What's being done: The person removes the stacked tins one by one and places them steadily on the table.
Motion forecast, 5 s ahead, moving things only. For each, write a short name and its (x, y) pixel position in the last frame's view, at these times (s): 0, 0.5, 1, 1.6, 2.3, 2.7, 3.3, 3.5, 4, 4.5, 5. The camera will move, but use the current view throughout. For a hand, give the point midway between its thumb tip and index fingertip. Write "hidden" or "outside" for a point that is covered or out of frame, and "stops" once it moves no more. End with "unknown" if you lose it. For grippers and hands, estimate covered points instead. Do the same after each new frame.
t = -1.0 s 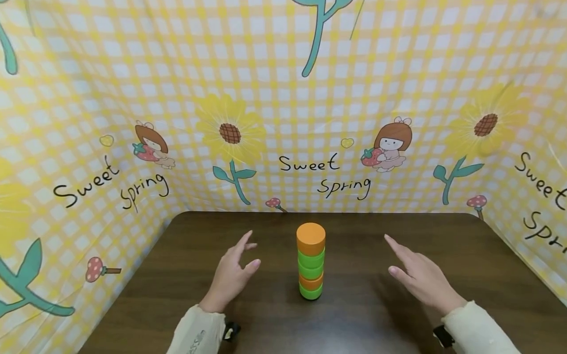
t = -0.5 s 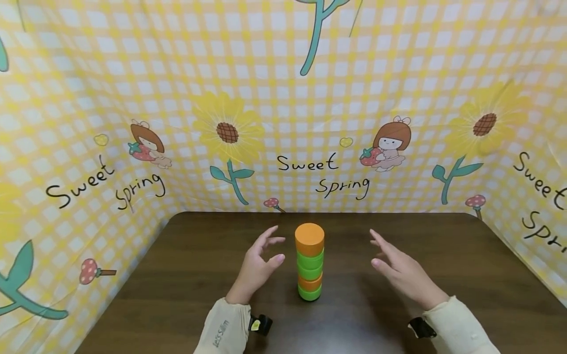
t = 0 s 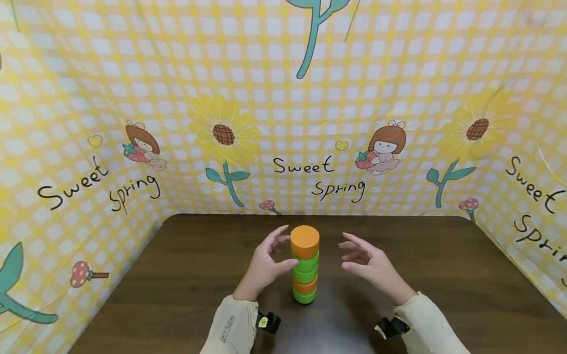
orange round tin: (305, 242) (305, 242) (305, 242) (311, 241) (331, 237) (347, 238) (361, 252) (362, 256) (365, 265) (369, 274) (370, 285)
left hand: (285, 239) (289, 244) (298, 248) stops
right hand: (331, 247) (310, 237) (296, 236) (301, 236) (320, 232) (337, 233) (352, 247) (351, 251) (355, 259) (358, 270) (360, 280)

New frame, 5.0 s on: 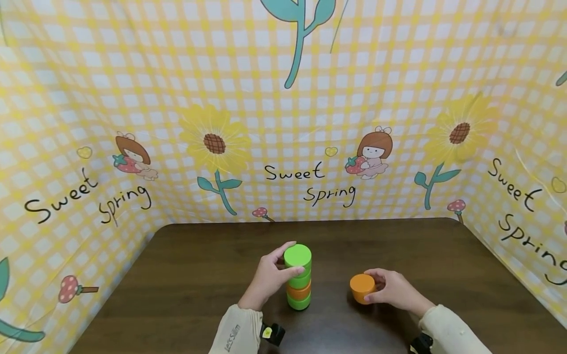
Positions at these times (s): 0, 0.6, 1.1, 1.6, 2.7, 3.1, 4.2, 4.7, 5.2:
orange round tin: (362, 288) (363, 292) (364, 292) (367, 293) (369, 301) stops
green round tin: (298, 260) (298, 260) (298, 260) (298, 260) (298, 260) (298, 260) (297, 260) (299, 260) (313, 258)
left hand: (291, 252) (290, 252) (291, 252) (291, 251) (285, 255) (287, 261) (291, 268) (292, 269) (293, 265)
right hand: (353, 284) (353, 288) (355, 289) (358, 293) (334, 253) (307, 250) (282, 259) (284, 260) (297, 258)

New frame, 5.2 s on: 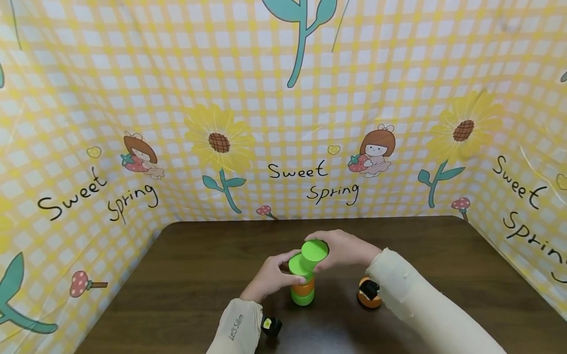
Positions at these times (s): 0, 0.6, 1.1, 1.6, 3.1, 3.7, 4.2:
green round tin: (315, 254) (342, 254) (361, 260) (374, 260) (399, 278) (399, 286) (400, 288)
right hand: (300, 255) (326, 253) (344, 258) (356, 260) (383, 276) (384, 283) (385, 286)

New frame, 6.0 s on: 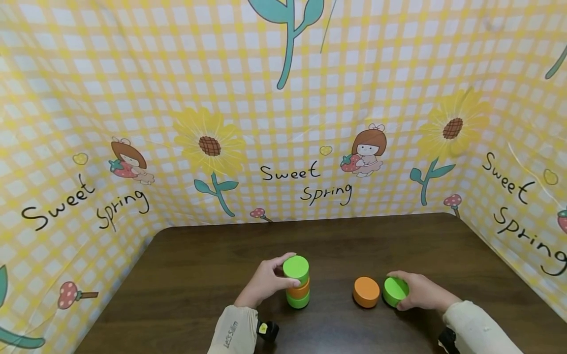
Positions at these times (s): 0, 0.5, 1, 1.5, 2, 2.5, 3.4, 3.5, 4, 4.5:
green round tin: (296, 270) (296, 270) (296, 270) (296, 270) (296, 270) (297, 270) (323, 264) (328, 265) (347, 269) (377, 273)
left hand: (289, 265) (291, 265) (292, 268) (292, 273) stops
right hand: (381, 290) (380, 285) (359, 266) (311, 263) (289, 268) (286, 270) (313, 263) (318, 265) (336, 268) (363, 272)

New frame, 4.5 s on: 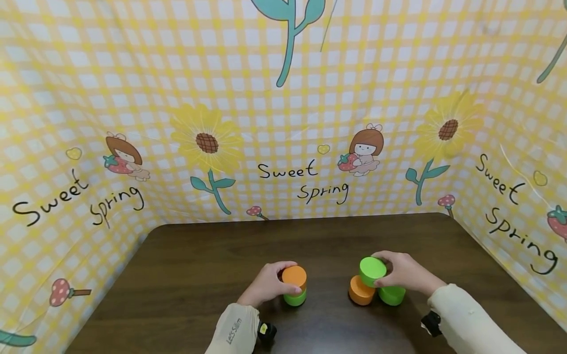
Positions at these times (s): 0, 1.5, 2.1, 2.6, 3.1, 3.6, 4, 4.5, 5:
green round tin: (373, 271) (408, 276) (417, 277) (424, 279) (425, 279) (425, 283) (425, 287) stops
right hand: (359, 270) (396, 274) (405, 274) (411, 276) (414, 276) (413, 280) (413, 284) stops

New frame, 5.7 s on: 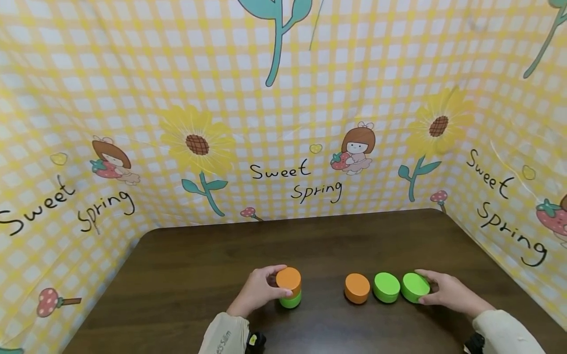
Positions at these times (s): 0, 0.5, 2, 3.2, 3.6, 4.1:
left hand: (281, 277) (282, 277) (278, 281) (278, 284) (281, 286) (282, 289)
right hand: (404, 281) (407, 268) (349, 267) (310, 270) (294, 273) (284, 274)

